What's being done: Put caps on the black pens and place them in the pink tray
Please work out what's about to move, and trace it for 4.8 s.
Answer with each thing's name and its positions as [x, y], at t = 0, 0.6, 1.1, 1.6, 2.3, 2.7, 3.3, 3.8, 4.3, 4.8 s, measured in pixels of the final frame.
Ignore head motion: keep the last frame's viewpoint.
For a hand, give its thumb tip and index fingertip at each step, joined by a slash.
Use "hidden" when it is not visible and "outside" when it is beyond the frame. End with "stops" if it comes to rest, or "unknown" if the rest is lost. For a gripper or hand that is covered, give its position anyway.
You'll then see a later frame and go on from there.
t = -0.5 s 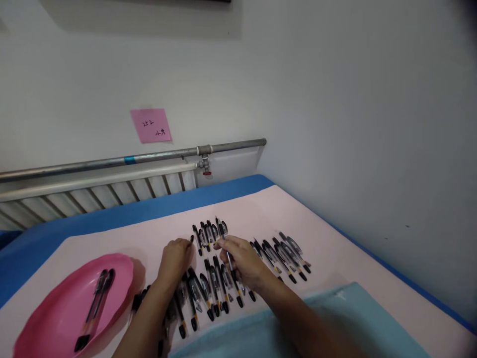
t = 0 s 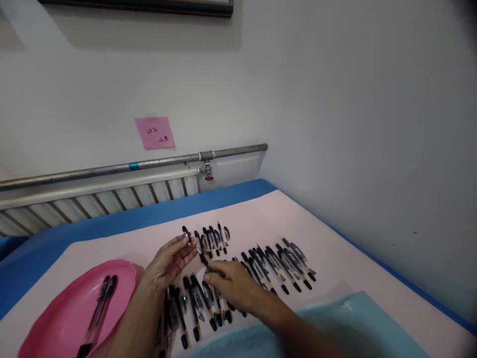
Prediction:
black pen with clear barrel: [208, 266] [211, 257] [197, 249] [104, 303] [112, 306] stops
pen cap with black clip: [186, 234] [202, 242] [193, 231] [113, 276] [121, 283] stops
black pen with clear barrel: [198, 242] [198, 242] [198, 242] [198, 242] [198, 242] [199, 241] [227, 227] [216, 234] [208, 251] [211, 250]
thin black ink refill: hidden hidden hidden hidden hidden hidden [203, 250] [194, 228] [172, 238] [177, 234]
left hand: [188, 240]/[189, 236] [209, 246]/[205, 244] [196, 241]/[192, 243] [115, 281]/[105, 286] [202, 248]/[198, 251] [199, 250]/[198, 258] [202, 252]/[199, 252] [199, 238]/[201, 241] [184, 241]/[182, 236] [190, 240]/[188, 235]
right hand: [209, 274]/[218, 283] [210, 271]/[216, 264] [209, 262]/[211, 259] [215, 258]/[214, 259] [225, 243]/[224, 244] [226, 244]/[225, 246] [225, 227]/[227, 233] [214, 234]/[214, 239] [212, 254]/[207, 256] [217, 254]/[214, 258]

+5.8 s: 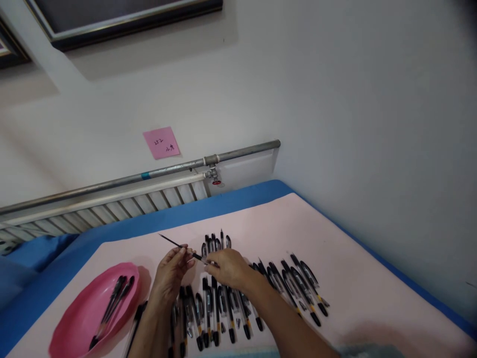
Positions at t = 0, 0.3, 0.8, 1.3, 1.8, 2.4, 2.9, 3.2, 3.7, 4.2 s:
black pen with clear barrel: [205, 261] [206, 260] [218, 244] [219, 244] [215, 246] [204, 263] [202, 263] stops
thin black ink refill: [174, 243] [181, 244] [207, 231] [207, 230] [204, 234] hidden hidden hidden hidden hidden
small metal pen tip: hidden hidden hidden hidden [186, 261] [186, 246] [187, 249] [186, 249] [186, 247] hidden
left hand: [187, 249]/[185, 246] [193, 250]/[193, 247] [202, 264]/[206, 258] [201, 265]/[203, 267] [188, 263]/[189, 261] [184, 249]/[183, 243] [188, 249]/[187, 245] [188, 249]/[187, 245] [187, 245]/[191, 244] [187, 244]/[187, 248]
right hand: [209, 266]/[208, 269] [209, 264]/[209, 268] [215, 247]/[215, 252] [215, 248]/[216, 252] [214, 251]/[214, 255] [206, 268]/[206, 271] [204, 269]/[204, 273] [199, 270]/[201, 277] stops

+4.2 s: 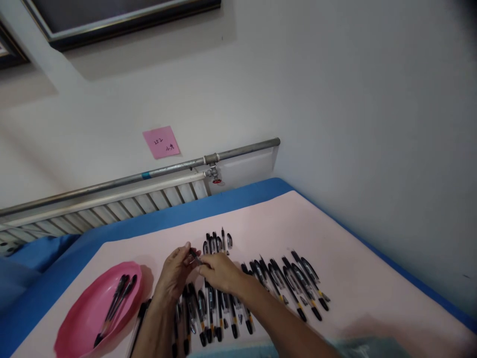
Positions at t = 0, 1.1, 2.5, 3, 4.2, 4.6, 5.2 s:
black pen with clear barrel: [201, 262] [201, 263] [220, 242] [191, 276] [119, 271] [115, 299] [110, 304]
pen cap with black clip: [205, 248] [205, 248] [200, 247] [169, 255] [120, 251] [119, 265] [118, 284]
left hand: [189, 242]/[189, 246] [191, 243]/[193, 247] [203, 249]/[199, 252] [172, 254]/[174, 250] [131, 258]/[130, 257] [126, 274]/[124, 273] [203, 257]/[204, 257]
right hand: [200, 267]/[201, 273] [201, 269]/[204, 276] [215, 240]/[214, 247] [194, 286]/[198, 293] [197, 259]/[201, 259] [219, 238]/[220, 240] [225, 235]/[223, 236]

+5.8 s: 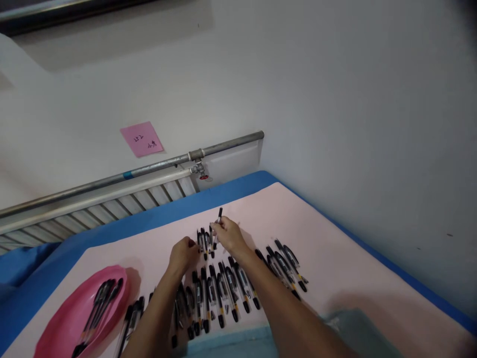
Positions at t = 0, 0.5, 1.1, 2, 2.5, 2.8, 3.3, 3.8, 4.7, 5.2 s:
black pen with clear barrel: [218, 223] [216, 226] [194, 256] [196, 255] [195, 256] [196, 255] [196, 255] [199, 252] [209, 234] [198, 247]
thin black ink refill: [198, 239] [191, 235] [168, 236] [170, 234] [170, 235] [170, 235] [170, 235] [177, 233] [201, 221] [188, 237]
left hand: [195, 245]/[195, 246] [194, 244]/[191, 247] [177, 241]/[176, 238] [179, 242]/[177, 239] [179, 242]/[177, 240] [179, 242]/[177, 240] [178, 241]/[176, 241] [184, 241]/[186, 240] [198, 251]/[202, 251] [177, 238]/[180, 234]
right hand: [213, 223]/[215, 228] [211, 225]/[212, 229] [194, 262]/[193, 263] [197, 261]/[195, 261] [194, 263]/[194, 263] [195, 263]/[194, 263] [195, 263]/[193, 263] [195, 258]/[195, 257] [205, 238]/[207, 242] [198, 253]/[198, 255]

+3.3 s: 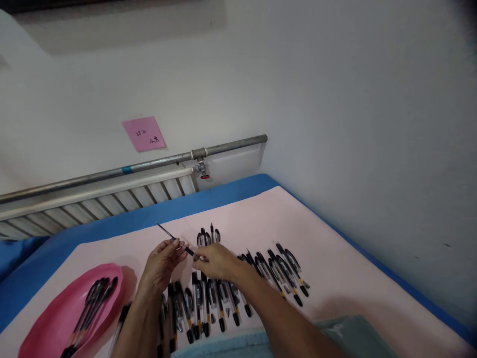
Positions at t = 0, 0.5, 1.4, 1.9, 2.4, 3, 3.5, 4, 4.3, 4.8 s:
black pen with clear barrel: [198, 257] [201, 253] [212, 234] [201, 248] [197, 252] stops
thin black ink refill: [171, 235] [179, 233] [204, 222] [190, 237] hidden hidden hidden hidden hidden hidden
left hand: [179, 241]/[177, 241] [186, 242]/[187, 240] [198, 252]/[202, 252] [178, 237]/[180, 234] [183, 236]/[183, 232] [185, 237]/[184, 232] [187, 236]/[188, 233] [184, 233]/[186, 234] [184, 231]/[190, 234] [183, 232]/[187, 238]
right hand: [196, 264]/[194, 264] [196, 259]/[196, 258] [207, 239]/[209, 244] [199, 254]/[199, 256] [195, 259]/[197, 261] [196, 258]/[198, 261] [192, 258]/[194, 264] stops

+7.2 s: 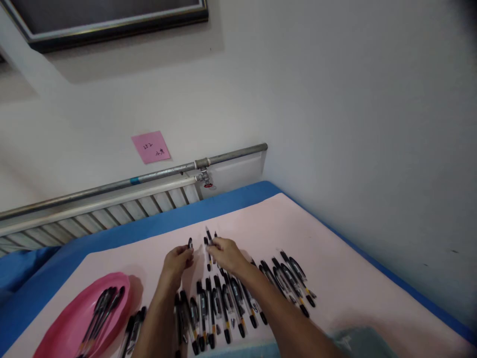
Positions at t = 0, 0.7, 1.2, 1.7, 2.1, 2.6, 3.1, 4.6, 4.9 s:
black pen with clear barrel: [212, 245] [199, 256] [112, 269] [84, 325] [88, 324] stops
pen cap with black clip: [190, 244] [192, 244] [114, 253] [93, 302] stops
black pen with clear barrel: [207, 253] [207, 253] [207, 253] [207, 253] [207, 253] [205, 252] [228, 232] [199, 262] [200, 263]
thin black ink refill: hidden hidden hidden hidden [208, 250] [208, 250] [208, 250] [169, 239] [170, 240]
left hand: [194, 248]/[190, 250] [197, 248]/[192, 249] [122, 264]/[120, 265] [89, 300]/[89, 304] [191, 252]/[189, 255] [202, 256]/[200, 260] [201, 251]/[196, 254] [178, 244]/[175, 241] [179, 244]/[175, 241]
right hand: [209, 248]/[212, 255] [199, 266]/[201, 261] [200, 251]/[202, 250] [206, 249]/[206, 249] [225, 231]/[222, 234] [221, 236]/[218, 236] [221, 231]/[223, 239] [203, 269]/[200, 271] [203, 270]/[202, 272]

